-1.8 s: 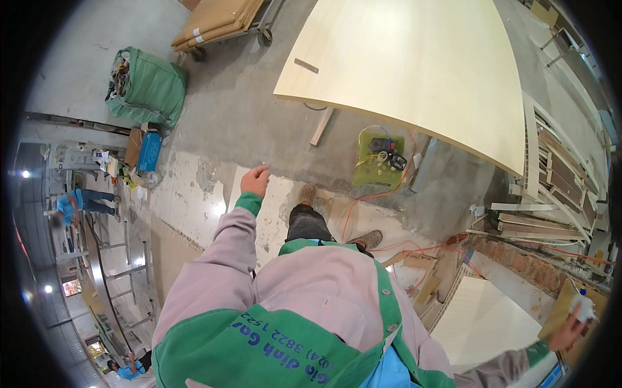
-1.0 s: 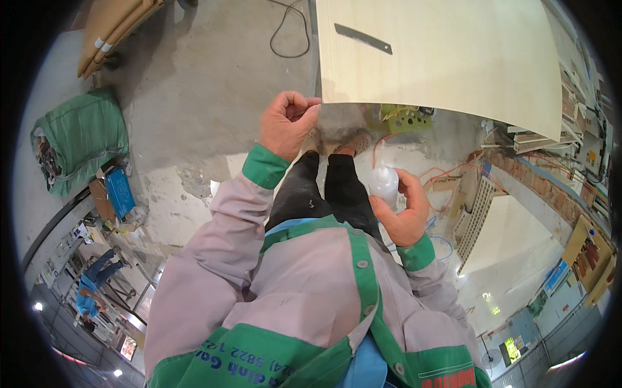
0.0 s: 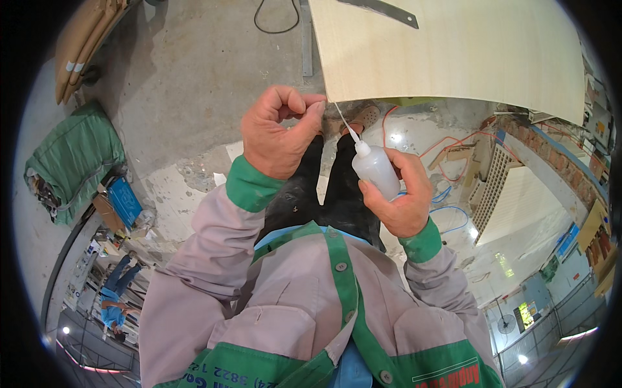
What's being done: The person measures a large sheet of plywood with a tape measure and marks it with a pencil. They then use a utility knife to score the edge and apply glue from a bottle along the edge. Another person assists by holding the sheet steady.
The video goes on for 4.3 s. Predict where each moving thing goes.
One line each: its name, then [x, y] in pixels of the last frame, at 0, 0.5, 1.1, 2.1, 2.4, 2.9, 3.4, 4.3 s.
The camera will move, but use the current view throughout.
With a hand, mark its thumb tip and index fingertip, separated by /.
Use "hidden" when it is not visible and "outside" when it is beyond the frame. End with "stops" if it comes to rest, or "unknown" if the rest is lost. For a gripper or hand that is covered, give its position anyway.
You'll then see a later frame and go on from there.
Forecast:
white plastic glue bottle: [375, 172] [376, 176] [372, 176] [359, 189] [359, 189] [454, 124] [481, 41] [481, 40]
left hand: [320, 110]/[302, 112] [320, 109]/[303, 111] [318, 109]/[298, 113] [321, 118]/[295, 118] [320, 118]/[296, 119] [275, 80]/[277, 59] [319, 102]/[331, 85] [321, 104]/[332, 87]
right hand: [366, 186]/[382, 154] [367, 190]/[383, 157] [363, 191]/[377, 158] [350, 204]/[360, 176] [351, 203]/[360, 174] [441, 135]/[463, 106] [479, 36]/[487, 29] [478, 36]/[488, 30]

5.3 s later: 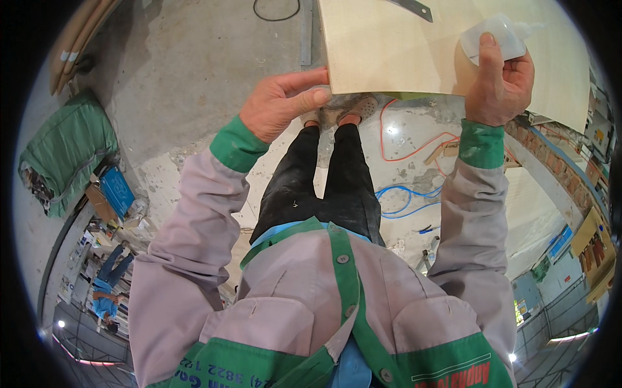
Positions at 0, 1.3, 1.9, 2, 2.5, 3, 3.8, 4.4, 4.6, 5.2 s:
white plastic glue bottle: [493, 41] [368, 175] [364, 171] [363, 172] [363, 175] [365, 176] [367, 186] [367, 179] [368, 180] [382, 174]
left hand: [327, 95]/[333, 76] [324, 92]/[329, 72] [323, 94]/[312, 61] [323, 94]/[312, 60] [322, 93]/[312, 59] [322, 94]/[308, 59] [320, 99]/[310, 66] [323, 94]/[309, 62] stops
right hand: [489, 36]/[504, 33] [361, 189]/[371, 153] [354, 186]/[363, 154] [354, 188]/[364, 156] [354, 192]/[363, 160] [357, 190]/[365, 160] [357, 199]/[363, 172] [360, 189]/[364, 161] [358, 193]/[365, 166] [369, 186]/[381, 156]

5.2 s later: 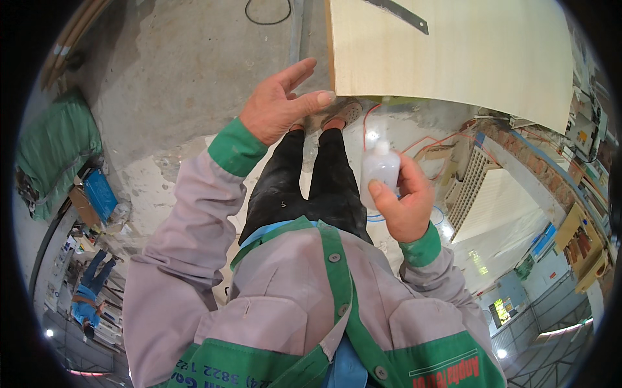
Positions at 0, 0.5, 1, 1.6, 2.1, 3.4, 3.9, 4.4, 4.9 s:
white plastic glue bottle: [380, 173] [359, 103] [378, 128] [450, 132] [586, 286] hidden hidden hidden hidden
flat metal utility blade: [398, 12] [398, 12] [398, 12] [398, 12] [398, 12] [398, 12] [398, 12] [396, 12] outside
left hand: [328, 97]/[307, 65] [289, 83]/[289, 66] [233, 115]/[238, 102] [217, 135]/[205, 125] [425, 139]/[422, 116] [288, 198]/[284, 199] [214, 214]/[221, 217] [167, 125]/[172, 123] outside
right hand: [369, 183]/[379, 156] [345, 127]/[375, 87] [365, 140]/[394, 107] [435, 139]/[459, 121] [589, 285]/[586, 286] [592, 213]/[593, 217] [416, 31]/[426, 8] [407, 33]/[414, 30] outside

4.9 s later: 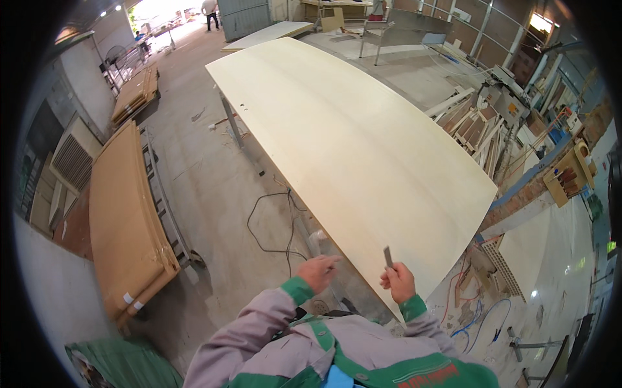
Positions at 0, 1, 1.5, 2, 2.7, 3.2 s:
flat metal utility blade: [389, 259] [367, 296] [399, 313] [301, 192] [320, 215] hidden
left hand: [336, 271]/[338, 261] [359, 294]/[362, 293] [398, 309]/[399, 308] [301, 188]/[301, 189] [323, 209]/[324, 210] [296, 171]/[317, 169]
right hand: [388, 270]/[386, 271] [362, 302]/[363, 301] [391, 319]/[395, 317] [289, 202]/[294, 201] [310, 221]/[317, 221] [278, 205]/[284, 207]

